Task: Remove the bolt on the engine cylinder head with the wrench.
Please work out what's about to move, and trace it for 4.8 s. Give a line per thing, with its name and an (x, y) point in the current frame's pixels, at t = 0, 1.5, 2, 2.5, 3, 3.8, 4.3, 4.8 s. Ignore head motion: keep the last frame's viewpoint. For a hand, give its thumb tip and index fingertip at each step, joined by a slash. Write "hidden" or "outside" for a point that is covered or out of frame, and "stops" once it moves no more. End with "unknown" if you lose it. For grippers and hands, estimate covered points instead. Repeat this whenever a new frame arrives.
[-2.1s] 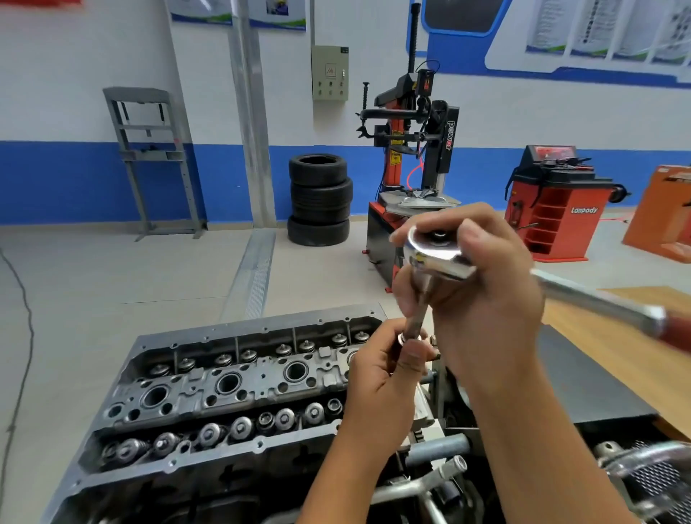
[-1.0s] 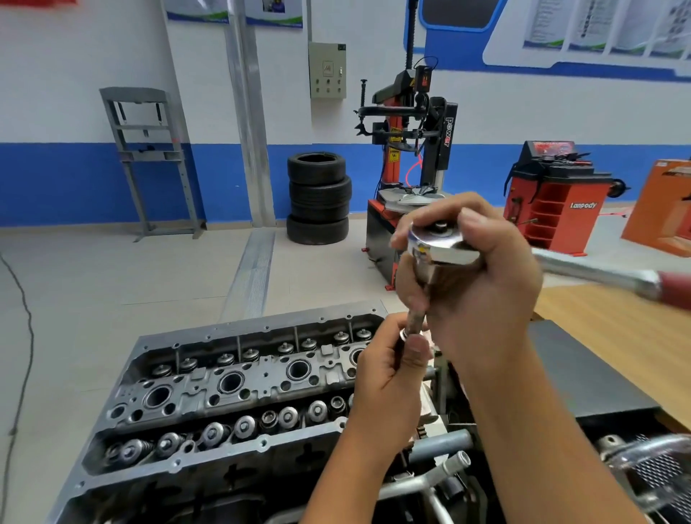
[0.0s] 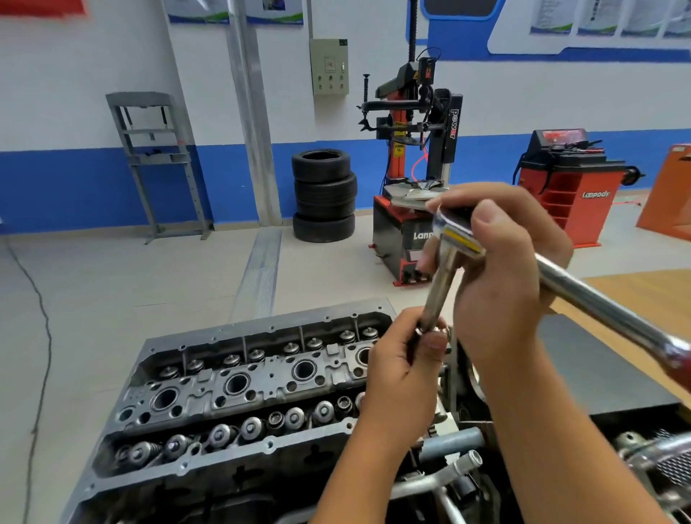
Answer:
ratchet wrench with red handle and socket extension: (551, 277) (546, 213) (557, 214) (555, 212) (566, 220) (570, 284) (574, 266) (575, 249)
right hand: (465, 210)/(434, 203) (469, 194)/(435, 226) (480, 191)/(448, 225) (478, 189)/(442, 221) (482, 192)/(446, 220) (473, 222)/(438, 225) (475, 216)/(438, 227) (477, 212)/(439, 226)

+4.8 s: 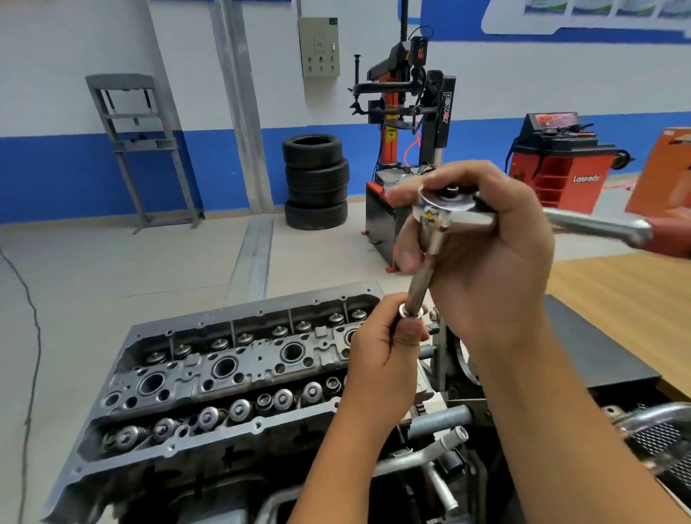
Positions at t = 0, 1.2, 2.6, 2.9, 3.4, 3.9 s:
ratchet wrench with red handle and socket extension: (559, 220) (544, 245) (550, 228) (558, 208) (545, 207) (545, 234)
left hand: (426, 304)/(434, 317) (411, 304)/(432, 314) (420, 306)/(434, 305) (423, 300)/(430, 303) (420, 306)/(434, 313) (422, 305)/(430, 309)
right hand: (461, 183)/(422, 198) (439, 197)/(410, 205) (454, 185)/(425, 199) (457, 182)/(431, 195) (444, 173)/(417, 200) (448, 189)/(421, 202)

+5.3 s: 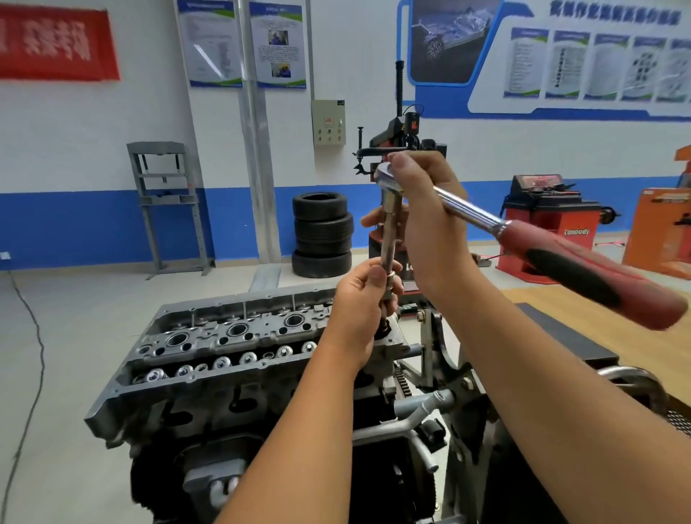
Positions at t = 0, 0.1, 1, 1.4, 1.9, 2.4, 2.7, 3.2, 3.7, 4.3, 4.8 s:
ratchet wrench with red handle and socket extension: (459, 207) (471, 194) (470, 186) (464, 172) (469, 174) (455, 172) (462, 187) (468, 183) (469, 180) (459, 190) (455, 197)
left hand: (382, 261)/(400, 270) (384, 260)/(399, 269) (389, 265)/(401, 271) (387, 260)/(400, 277) (388, 267)/(403, 275) (385, 282)/(397, 266) (397, 275)/(402, 268) (395, 277)/(402, 272) (392, 284)/(398, 269) (392, 274)/(406, 272) (401, 275)/(409, 264)
right hand: (400, 164)/(391, 173) (400, 160)/(385, 171) (405, 159)/(379, 166) (397, 150)/(369, 165) (407, 150)/(377, 163) (400, 144)/(372, 166) (426, 151)/(386, 166) (401, 158)/(397, 169) (403, 175)/(393, 165) (392, 176)/(399, 176) (390, 172)/(415, 173)

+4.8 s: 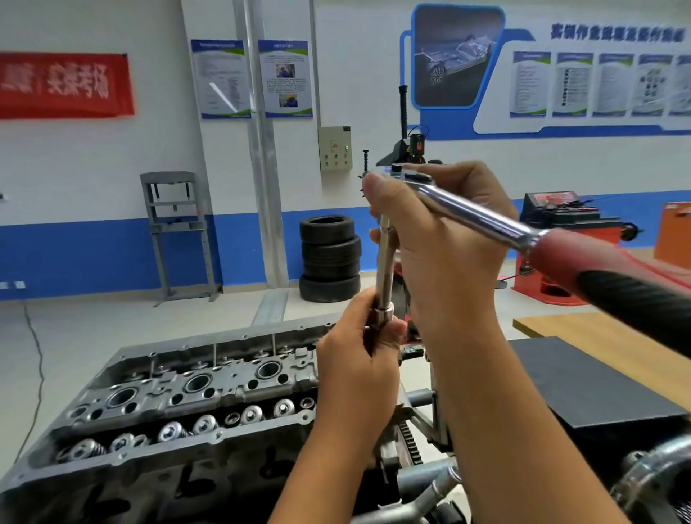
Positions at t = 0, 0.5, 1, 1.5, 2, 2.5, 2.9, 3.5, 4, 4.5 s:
ratchet wrench with red handle and socket extension: (464, 212) (438, 231) (433, 229) (485, 196) (492, 194) (471, 220) (479, 205) (447, 228) (271, 241) (345, 185)
left hand: (398, 315)/(408, 301) (392, 316)/(399, 305) (394, 302)/(397, 301) (389, 330)/(397, 322) (389, 320)/(403, 322) (381, 324)/(395, 325) (395, 326)/(407, 325) (392, 322)/(403, 337) (224, 131)/(280, 170) (384, 204)/(371, 182)
right hand: (373, 181)/(409, 182) (364, 183)/(401, 184) (365, 198)/(380, 159) (439, 166)/(399, 156) (464, 164)/(408, 158) (399, 178)/(389, 171) (390, 178)/(416, 164) (357, 204)/(400, 171) (332, 268)/(328, 262) (337, 259)/(363, 306)

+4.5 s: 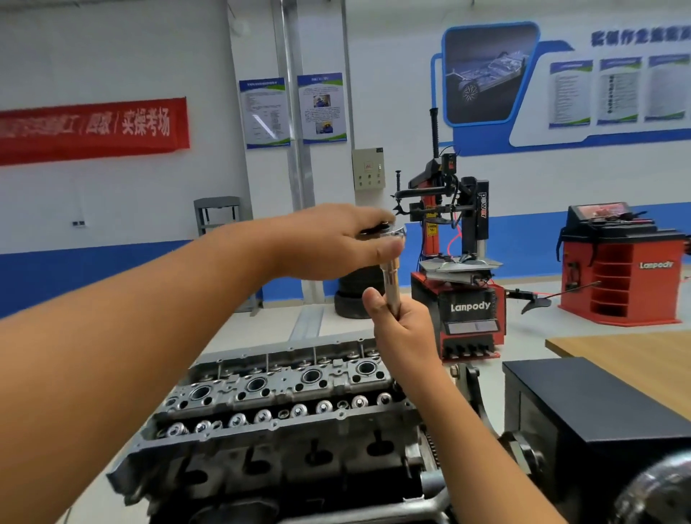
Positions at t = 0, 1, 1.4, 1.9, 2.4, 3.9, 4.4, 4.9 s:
ratchet wrench with red handle and socket extension: (373, 232) (368, 228) (367, 230) (375, 227) (407, 261) (486, 240) (463, 231) (411, 225)
left hand: (401, 249)/(393, 227) (413, 228)/(396, 228) (405, 225)/(405, 223) (407, 226)/(398, 230) (434, 231)/(445, 218) (469, 233)/(454, 219) (432, 185)/(430, 210) (419, 238)/(446, 244)
right hand: (367, 288)/(388, 325) (364, 295)/(387, 327) (367, 284)/(383, 323) (364, 290)/(387, 324) (372, 283)/(390, 319) (381, 313)/(404, 330) (432, 267)/(457, 256) (383, 232)/(407, 230)

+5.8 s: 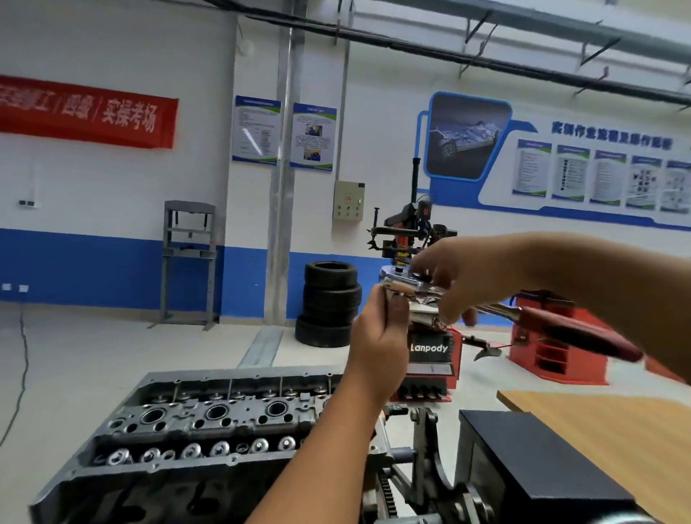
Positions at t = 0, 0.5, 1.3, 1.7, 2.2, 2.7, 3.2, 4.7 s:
ratchet wrench with red handle and socket extension: (443, 294) (443, 293) (421, 306) (408, 279) (441, 270) (463, 284) (453, 282) (461, 289)
left hand: (405, 290)/(412, 308) (410, 293)/(410, 313) (394, 322)/(405, 327) (400, 311)/(409, 325) (379, 305)/(388, 345) (393, 321)/(393, 360) (384, 348)/(394, 378) (374, 385)/(387, 381)
right hand: (445, 320)/(429, 302) (457, 316)/(448, 311) (421, 328)/(436, 323) (414, 285)/(425, 311) (386, 239)/(382, 254) (401, 264)/(394, 267) (403, 268)/(388, 270) (399, 271)/(387, 274)

